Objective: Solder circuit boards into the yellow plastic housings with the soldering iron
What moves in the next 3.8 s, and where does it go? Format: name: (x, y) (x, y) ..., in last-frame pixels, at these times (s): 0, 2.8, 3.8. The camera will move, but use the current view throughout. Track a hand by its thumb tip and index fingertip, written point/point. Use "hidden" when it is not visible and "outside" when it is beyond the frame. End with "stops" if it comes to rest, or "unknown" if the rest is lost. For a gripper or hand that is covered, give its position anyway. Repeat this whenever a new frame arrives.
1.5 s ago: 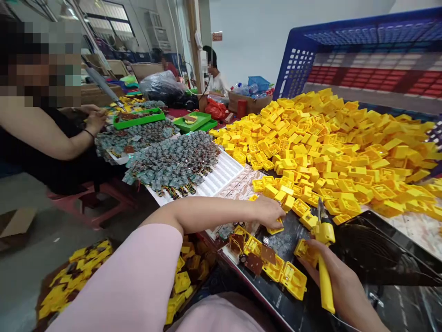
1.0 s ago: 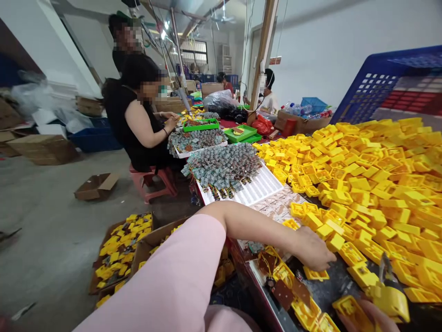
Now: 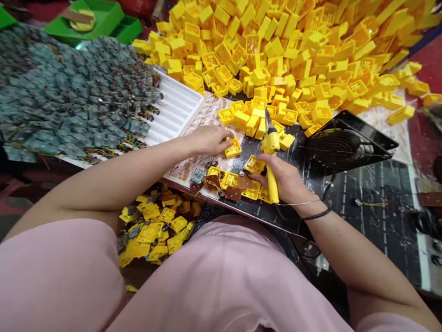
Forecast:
yellow soldering iron: (271, 159) (300, 202) (323, 192)
yellow plastic housing: (254, 166) (264, 167) (264, 167)
yellow plastic housing: (233, 148) (245, 172) (245, 172)
left hand: (227, 142)/(230, 138) (233, 163)/(230, 167) (233, 165)/(231, 169)
right hand: (252, 174)/(253, 159) (270, 195)/(284, 198) (284, 188)/(293, 157)

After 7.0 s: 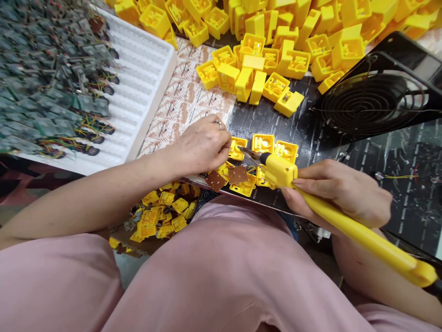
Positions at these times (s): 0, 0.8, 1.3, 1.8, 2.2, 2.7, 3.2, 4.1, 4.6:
yellow soldering iron: (318, 203) hidden hidden (365, 197) (338, 199) (337, 187) (431, 211) (357, 194) hidden
small wired circuit board: hidden hidden hidden (68, 57) (269, 178) (285, 166) hidden hidden hidden
left hand: (225, 143)/(220, 149) (224, 146)/(222, 152) (207, 131)/(214, 137) (239, 152)/(237, 135) (296, 171)/(276, 180) (322, 163)/(296, 157) (253, 142)/(249, 145) (248, 142)/(243, 144) (250, 140)/(242, 143)

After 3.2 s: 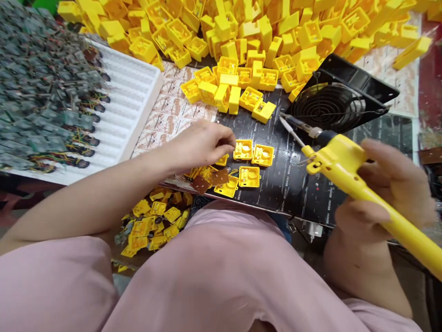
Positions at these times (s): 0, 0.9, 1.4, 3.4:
yellow soldering iron: (363, 192) (316, 185) hidden (320, 183)
right hand: (348, 200)/(363, 146) (277, 179)/(289, 181) unknown

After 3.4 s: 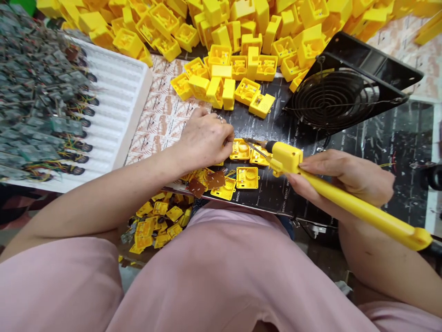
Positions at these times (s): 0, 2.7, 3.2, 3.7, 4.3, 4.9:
yellow soldering iron: (323, 186) (319, 181) (325, 181) (407, 216) (337, 203) (350, 205)
small wired circuit board: hidden (218, 135) (280, 161) hidden hidden hidden
left hand: (228, 139)/(226, 143) (230, 125)/(241, 142) (286, 156)/(285, 154) (246, 142)/(247, 145) (247, 144)/(243, 145) (248, 143)/(243, 143)
right hand: (281, 176)/(287, 168) (279, 173)/(275, 167) (270, 174)/(297, 168) (378, 221)/(422, 154) (299, 187)/(314, 189) (306, 189)/(326, 196)

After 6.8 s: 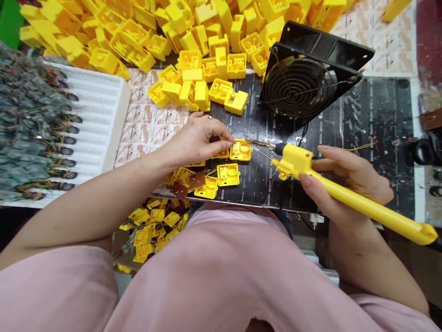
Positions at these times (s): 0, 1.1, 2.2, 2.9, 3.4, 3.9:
yellow soldering iron: hidden (315, 194) (337, 191) (340, 194) (338, 194) (347, 192)
left hand: (227, 142)/(230, 146) (228, 149)/(227, 155) (231, 146)/(221, 152) (230, 147)/(224, 153) (229, 148)/(224, 152) (218, 159)/(231, 136)

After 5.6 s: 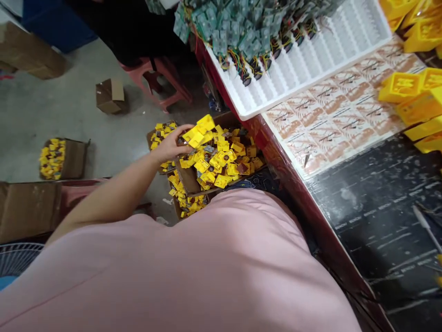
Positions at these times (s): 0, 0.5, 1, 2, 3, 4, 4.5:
yellow soldering iron: hidden hidden hidden (407, 225) (418, 274) hidden hidden
yellow plastic housing: hidden hidden hidden (395, 211) (388, 242) (386, 236) (386, 236)
yellow plastic housing: hidden hidden hidden (368, 177) (375, 209) stops
yellow plastic housing: hidden hidden hidden (355, 138) (353, 159) (346, 187) (346, 187)
left hand: (200, 147)/(197, 124) (217, 148)/(197, 154) outside (346, 185)/(349, 173) (344, 170)/(371, 151) (320, 148)/(310, 150) (273, 29)/(268, 42)

